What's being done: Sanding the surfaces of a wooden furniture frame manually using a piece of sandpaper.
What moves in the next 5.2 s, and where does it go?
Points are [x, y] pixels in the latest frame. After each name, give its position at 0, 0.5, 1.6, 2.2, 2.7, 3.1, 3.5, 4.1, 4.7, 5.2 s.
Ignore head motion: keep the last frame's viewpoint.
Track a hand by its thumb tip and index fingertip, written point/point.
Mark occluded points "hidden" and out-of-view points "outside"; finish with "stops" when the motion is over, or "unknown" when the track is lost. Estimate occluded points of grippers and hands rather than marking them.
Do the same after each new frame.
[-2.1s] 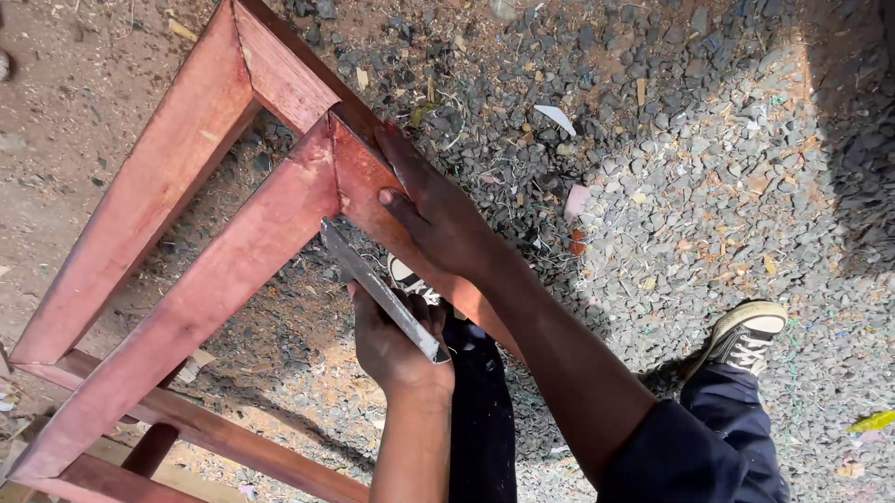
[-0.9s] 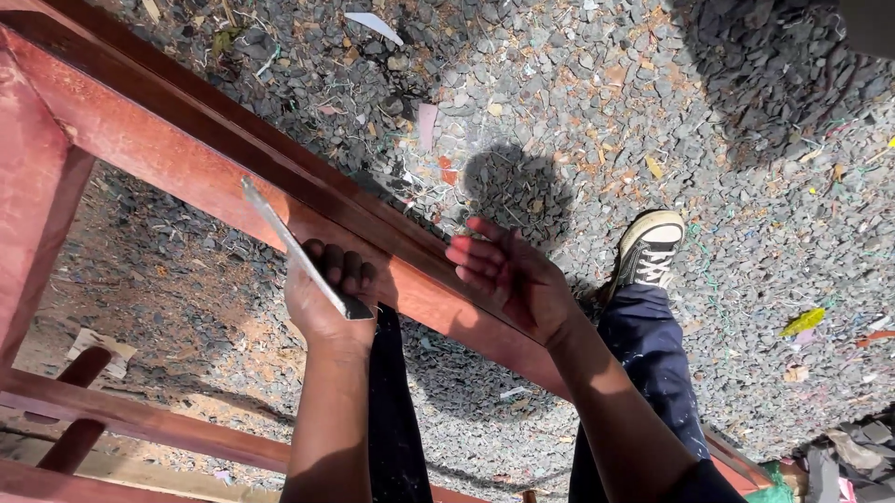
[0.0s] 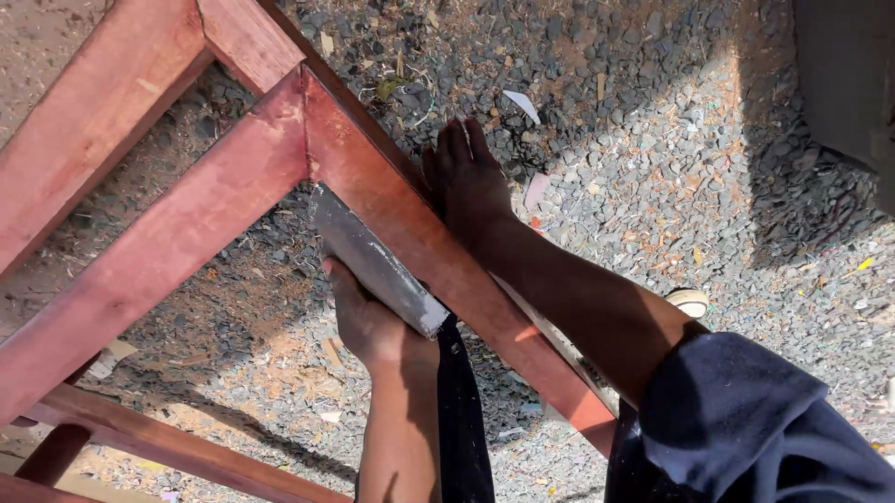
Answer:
dark gray sandpaper sheet: [378, 263] [322, 222] [398, 165] [397, 167] [536, 309] [489, 215] [398, 169] [527, 242] [442, 191] [497, 258]
left hand: [332, 262]/[369, 261] [270, 228]/[313, 212] [306, 276]/[361, 230] [311, 263]/[358, 227] [440, 240]/[400, 233] [486, 240]/[491, 240] [404, 223]/[423, 261] [516, 246]/[519, 265] [510, 241]/[516, 266] [461, 225]/[473, 232]
right hand: [433, 190]/[429, 154] outside [384, 204]/[403, 148] [392, 205]/[404, 161] [554, 319]/[546, 303] [542, 213]/[513, 224] [440, 163]/[423, 151] [562, 212]/[538, 216] [461, 217]/[443, 211] [509, 280]/[496, 270]

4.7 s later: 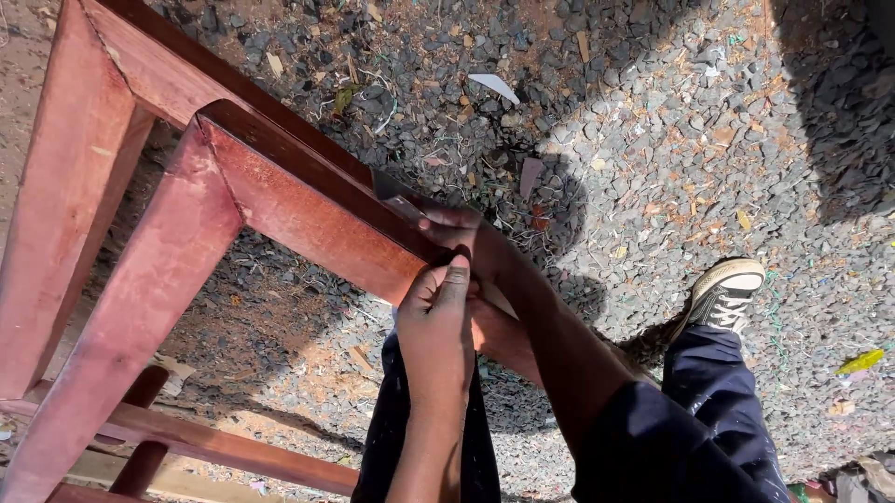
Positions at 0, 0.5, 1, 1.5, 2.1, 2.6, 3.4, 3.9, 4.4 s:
dark gray sandpaper sheet: [403, 204] [491, 259] [464, 244] [212, 48] [150, 2] [178, 3] outside [135, 15] [135, 170]
left hand: [465, 260]/[479, 285] [407, 250]/[428, 253] [353, 255]/[360, 250] [258, 232]/[288, 215] outside outside [119, 136]/[142, 135] [154, 162]/[136, 101] [90, 287]/[72, 248]
right hand: [426, 230]/[410, 224] [506, 281]/[492, 271] [482, 261]/[472, 259] [223, 63]/[250, 50] outside/[167, 10] [152, 13]/outside outside outside [124, 155]/[138, 145]

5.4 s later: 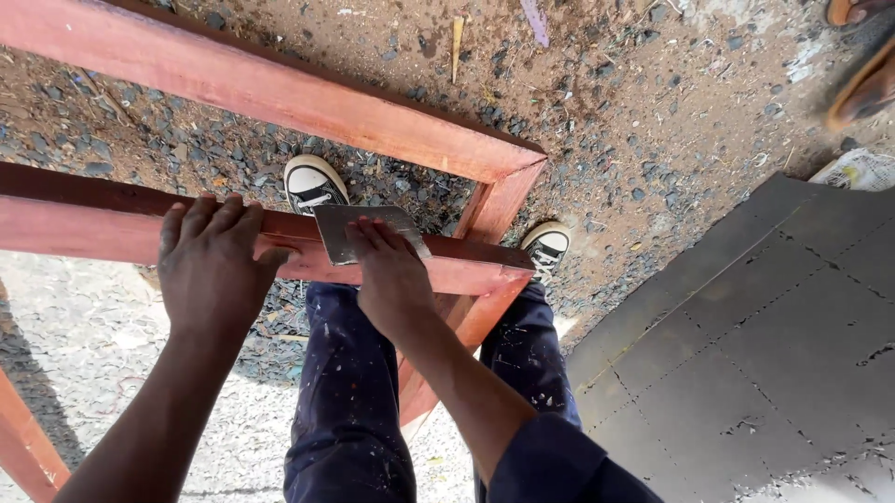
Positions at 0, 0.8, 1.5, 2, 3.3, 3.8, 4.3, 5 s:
dark gray sandpaper sheet: [364, 233] [485, 250] [371, 244] outside outside outside [27, 209] [293, 229]
left hand: [288, 249]/[261, 207] [220, 254]/[207, 210] [57, 247]/outside outside outside outside outside outside
right hand: [378, 275]/[357, 228] [488, 294]/[468, 246] [388, 289]/[349, 223] [32, 260]/outside outside outside [45, 251]/outside [302, 277]/[270, 209]

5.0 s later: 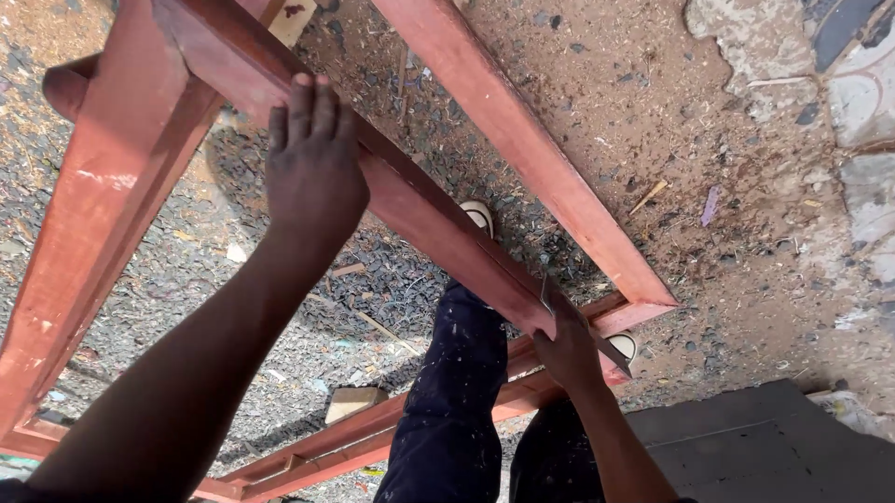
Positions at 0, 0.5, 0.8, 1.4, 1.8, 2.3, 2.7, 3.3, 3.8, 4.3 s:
dark gray sandpaper sheet: [548, 296] [567, 313] [606, 349] [701, 336] [668, 286] [662, 276] [604, 203] [545, 124] [484, 50] outside
left hand: [345, 149]/[343, 97] [455, 245]/[457, 210] [530, 318]/[529, 282] [624, 372]/[633, 354] [585, 233]/[600, 218] [525, 158]/[536, 116] [520, 153]/[544, 133] [443, 119]/[468, 37] [438, 109]/[454, 48] [444, 91]/[455, 45]
right hand: [534, 329]/[540, 275] [544, 339]/[557, 296] [577, 364]/[586, 330] [712, 359]/[706, 328] [671, 307]/[663, 277] [661, 303]/[655, 276] [613, 242]/[598, 199] [559, 176]/[555, 123] [506, 105]/[492, 51] [448, 23]/outside

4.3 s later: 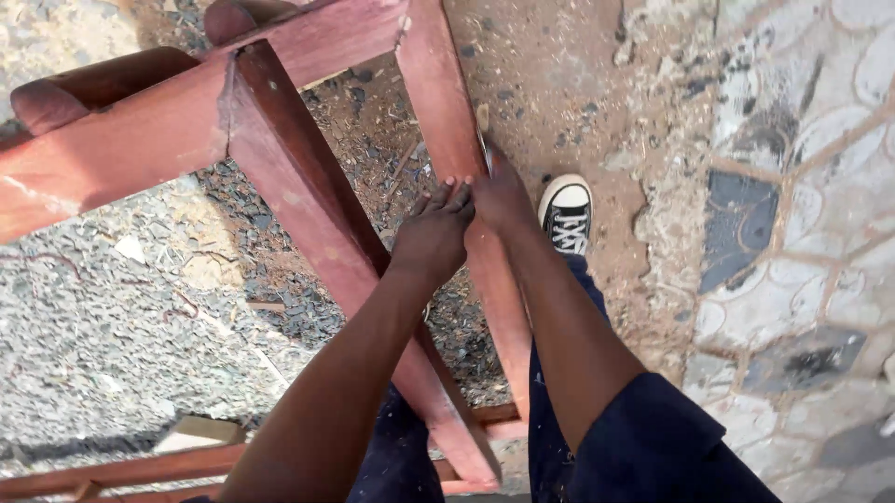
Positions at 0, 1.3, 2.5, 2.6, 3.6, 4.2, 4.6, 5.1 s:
dark gray sandpaper sheet: [487, 151] [439, 20] outside outside outside outside stops
left hand: [450, 233]/[472, 196] [392, 108]/[392, 36] outside outside unknown
right hand: [473, 177]/[483, 147] [448, 76]/outside outside outside outside outside unknown

